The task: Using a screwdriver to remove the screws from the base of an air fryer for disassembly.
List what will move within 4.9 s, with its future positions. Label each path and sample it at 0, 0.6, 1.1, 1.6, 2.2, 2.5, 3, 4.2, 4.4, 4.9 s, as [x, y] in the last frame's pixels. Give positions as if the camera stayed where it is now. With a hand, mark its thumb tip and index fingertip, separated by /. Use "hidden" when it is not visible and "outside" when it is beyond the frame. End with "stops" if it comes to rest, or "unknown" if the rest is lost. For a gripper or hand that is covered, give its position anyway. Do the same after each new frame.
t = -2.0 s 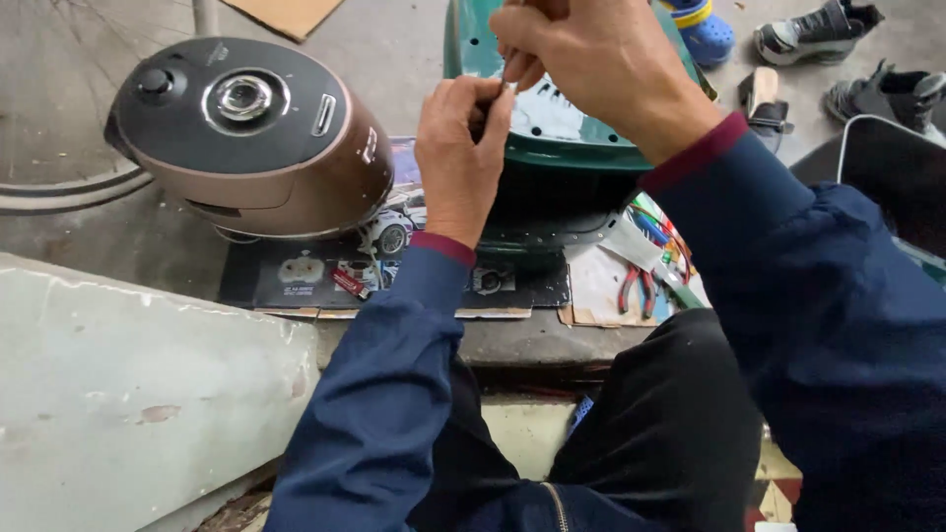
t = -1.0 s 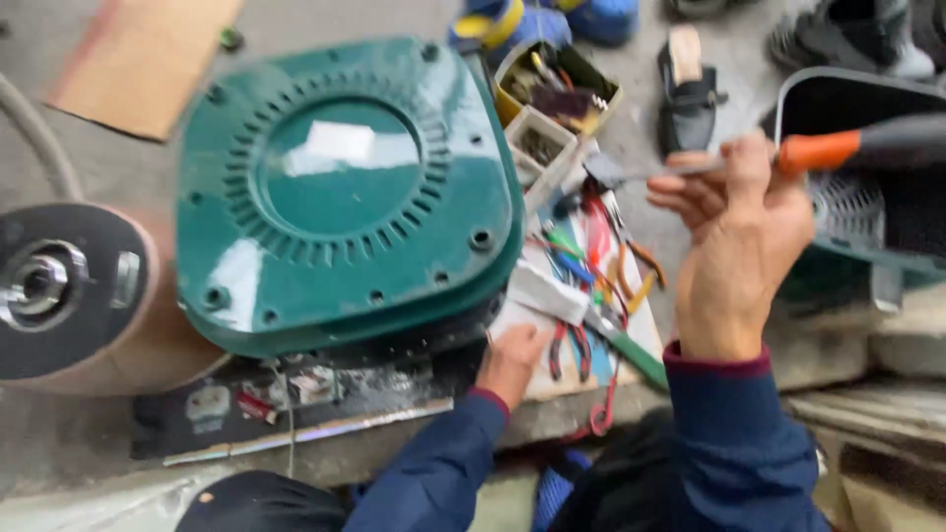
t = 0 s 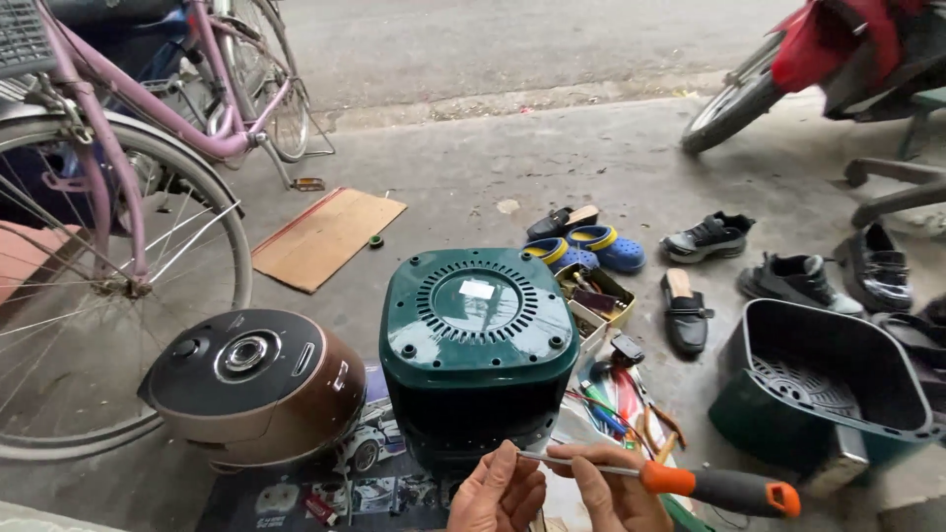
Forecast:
orange and black screwdriver: [661, 477] [618, 478] [608, 494] [637, 447] [680, 394] [654, 274] [612, 271] [583, 274] [585, 271] [590, 281]
left hand: [500, 451]/[512, 454] [467, 466]/[480, 463] [473, 465]/[488, 480] [495, 445]/[523, 461] [497, 407]/[513, 438] [432, 370]/[405, 343] [460, 390]/[421, 341] stops
right hand: [585, 468]/[581, 456] [546, 481]/[546, 467] [514, 489]/[514, 476] [532, 458]/[520, 457] [576, 398]/[557, 403] [588, 311]/[582, 316] [567, 315]/[563, 318] [553, 317]/[563, 325] [554, 313]/[562, 328] [554, 314]/[571, 328]

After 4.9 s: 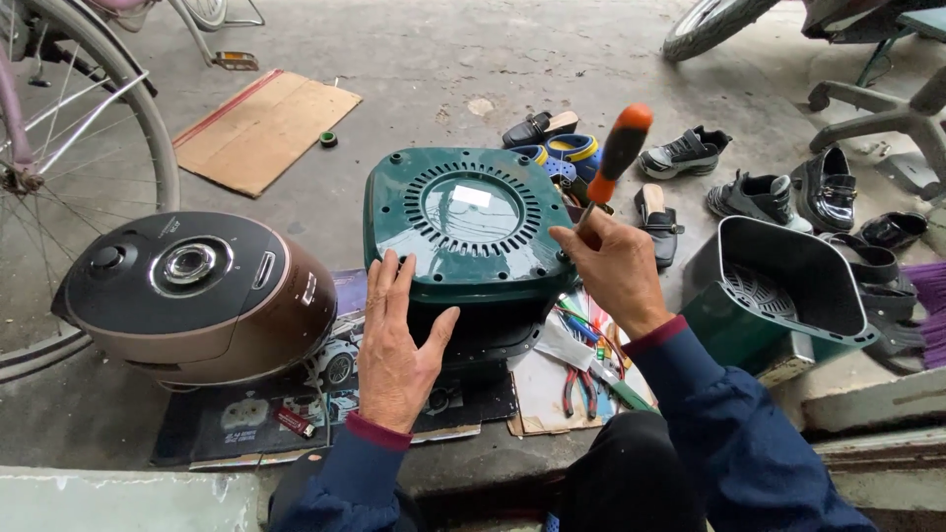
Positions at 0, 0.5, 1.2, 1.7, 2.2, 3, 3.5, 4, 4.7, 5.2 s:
orange and black screwdriver: [599, 192] [609, 172] [599, 172] [636, 186] [647, 201] [638, 209] [683, 200] [656, 211] [664, 227] [650, 223]
left hand: [457, 310]/[411, 256] [534, 236]/[498, 182] [662, 138]/[663, 58] [561, 199]/[536, 118] [424, 256]/[405, 209] [432, 259]/[418, 214] [420, 269]/[414, 227] stops
right hand: [556, 229]/[573, 245] [556, 224]/[578, 250] [570, 236]/[577, 235] [589, 230]/[593, 220] [585, 241]/[589, 227] [581, 245]/[588, 232] [599, 237]/[609, 228] [583, 249]/[593, 237] stops

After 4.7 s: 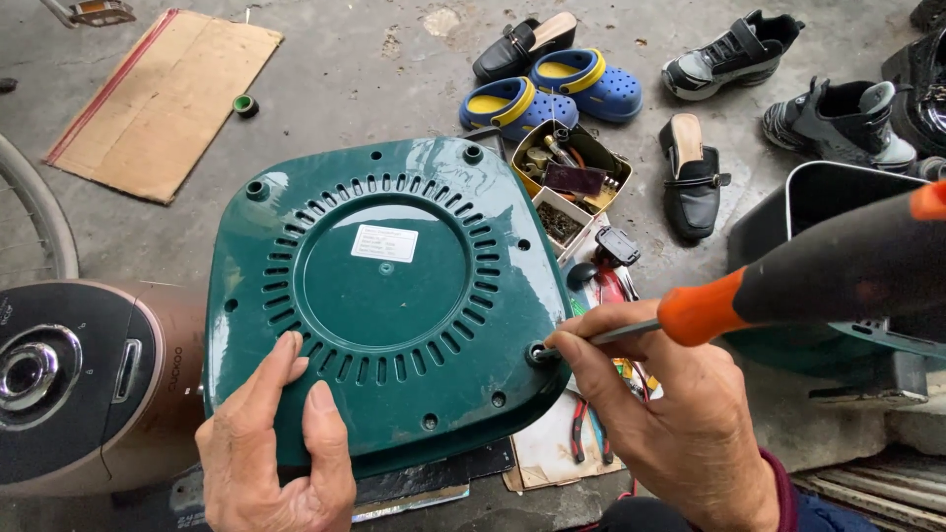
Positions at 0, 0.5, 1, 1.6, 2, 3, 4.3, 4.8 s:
orange and black screwdriver: [698, 313] [671, 304] [672, 323] [664, 328] [640, 314] [598, 276] [564, 288] [612, 285]
left hand: [320, 402]/[286, 351] [321, 403]/[290, 350] [320, 403]/[288, 350] [319, 406]/[287, 353] [323, 404]/[291, 351] [313, 416]/[291, 371] [539, 350]/[509, 345] [551, 376]/[530, 369]
right hand: [564, 358]/[573, 340] [560, 355]/[572, 344] [561, 363]/[572, 344] [559, 365]/[568, 345] [546, 353]/[567, 340] [526, 366]/[547, 366] [503, 353]/[524, 374] unknown

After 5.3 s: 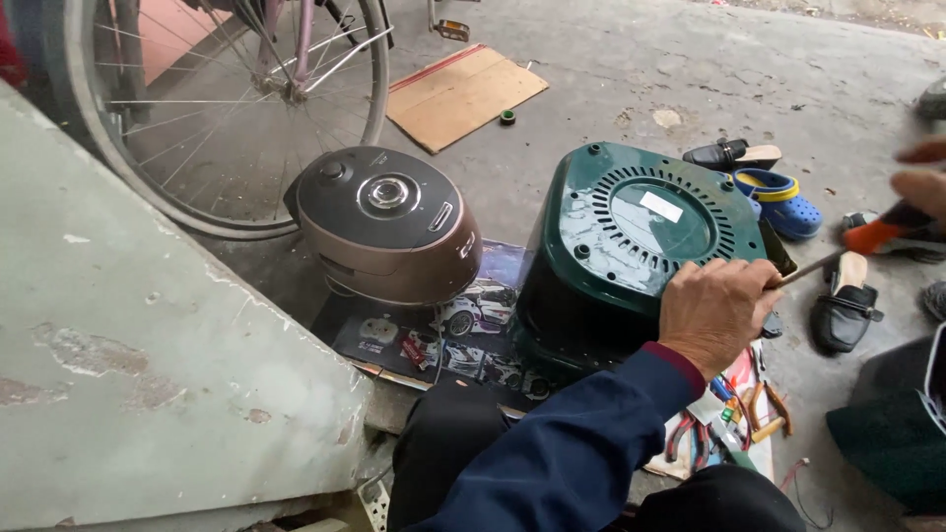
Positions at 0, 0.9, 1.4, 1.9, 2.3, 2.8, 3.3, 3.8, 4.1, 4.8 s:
orange and black screwdriver: [863, 238] [871, 242] [869, 242] [869, 246] [859, 253] [860, 261] [852, 255] [868, 232] outside outside
green air fryer body: [639, 257] [639, 257] [639, 257] [639, 257] [639, 257] [639, 257] [639, 257] [652, 262] [628, 269] [621, 310]
left hand: [776, 290]/[766, 283] [775, 296]/[771, 284] [774, 296]/[770, 284] [776, 297]/[772, 283] [774, 300]/[770, 291] [779, 305]/[773, 297] [772, 299]/[766, 291] [628, 215]/[556, 188] [595, 269]/[538, 233] [572, 374]/[527, 307]
right hand: [895, 180]/[895, 155] [874, 190]/[907, 163] [876, 207]/[896, 164] [868, 223]/[899, 156] [873, 247]/[892, 188] [859, 246]/[906, 229] [856, 229]/[907, 225] [885, 201]/[907, 146] outside outside

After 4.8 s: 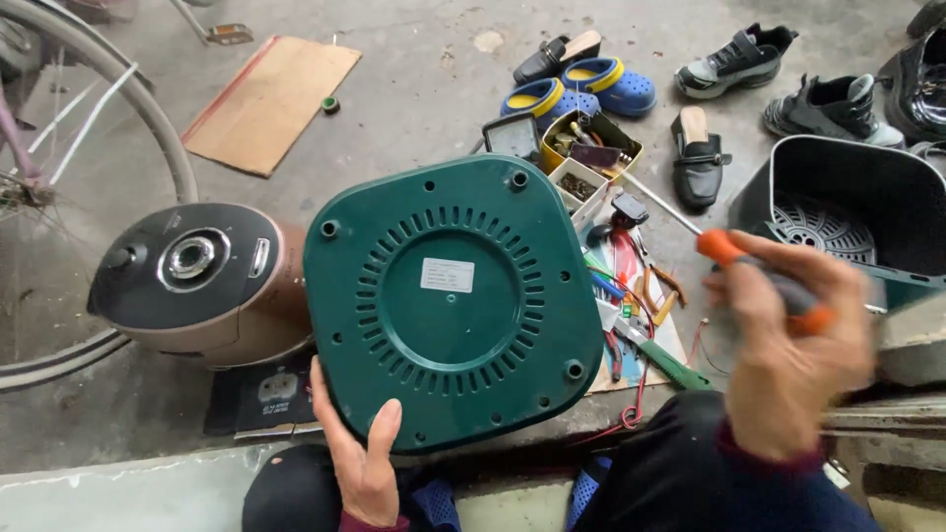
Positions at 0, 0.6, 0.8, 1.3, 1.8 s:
orange and black screwdriver: [715, 245] [675, 317] [660, 308] [615, 284] [651, 257]
right hand: [740, 269]/[778, 247] [736, 314]/[790, 296] [710, 306]/[725, 310] [657, 319]/[665, 256] [685, 272]/[697, 216]

